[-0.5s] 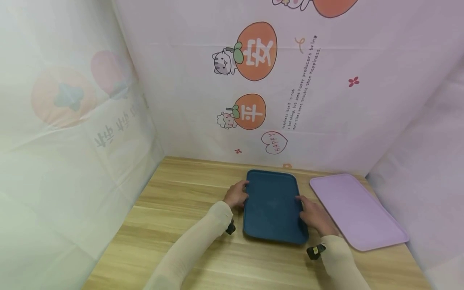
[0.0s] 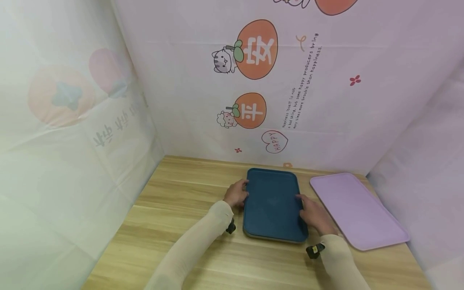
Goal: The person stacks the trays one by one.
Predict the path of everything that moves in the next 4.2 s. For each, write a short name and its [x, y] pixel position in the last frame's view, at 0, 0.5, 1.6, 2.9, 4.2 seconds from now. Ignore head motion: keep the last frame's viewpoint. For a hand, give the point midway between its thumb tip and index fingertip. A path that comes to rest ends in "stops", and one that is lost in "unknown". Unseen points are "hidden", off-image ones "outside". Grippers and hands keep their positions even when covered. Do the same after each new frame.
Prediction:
left hand: [253, 187] [254, 189] [254, 191] [261, 190] [279, 200]
right hand: [304, 202] [304, 203] [306, 202] [345, 206] [375, 208]

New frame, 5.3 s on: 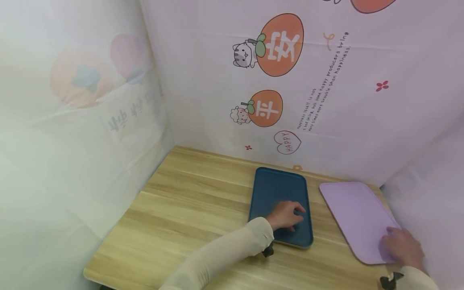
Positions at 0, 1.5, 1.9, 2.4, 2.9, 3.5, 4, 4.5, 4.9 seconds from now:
left hand: [308, 215] [330, 228] [338, 233] [348, 241] [353, 246] [349, 243] [349, 246] [346, 245] [342, 235]
right hand: [392, 233] [393, 236] [392, 235] [394, 235] [398, 235] [400, 233] [404, 234] stops

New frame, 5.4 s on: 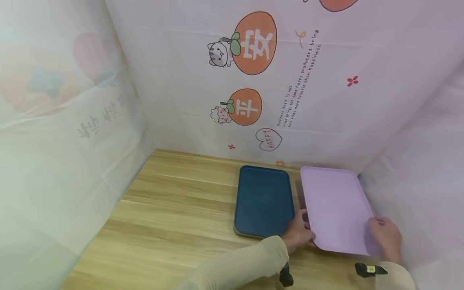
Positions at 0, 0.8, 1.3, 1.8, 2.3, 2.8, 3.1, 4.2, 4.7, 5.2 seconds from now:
light purple tray: [338, 209] [328, 211] [316, 211] [304, 211] [289, 208] [275, 207] [270, 207] [267, 204] stops
left hand: [316, 224] [297, 219] [284, 214] [274, 209] [261, 198] [249, 196] [246, 196] stops
right hand: [380, 218] [373, 213] [354, 212] [341, 213] [324, 210] [310, 206] [305, 205] [300, 200] [298, 199] [297, 199]

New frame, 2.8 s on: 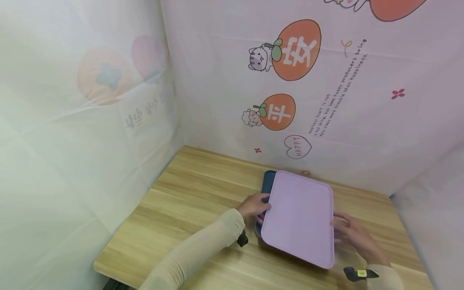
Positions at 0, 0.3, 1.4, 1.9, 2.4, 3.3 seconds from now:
light purple tray: [300, 215] [295, 214] [292, 211] stops
right hand: [337, 218] [332, 216] [327, 211] [324, 210] stops

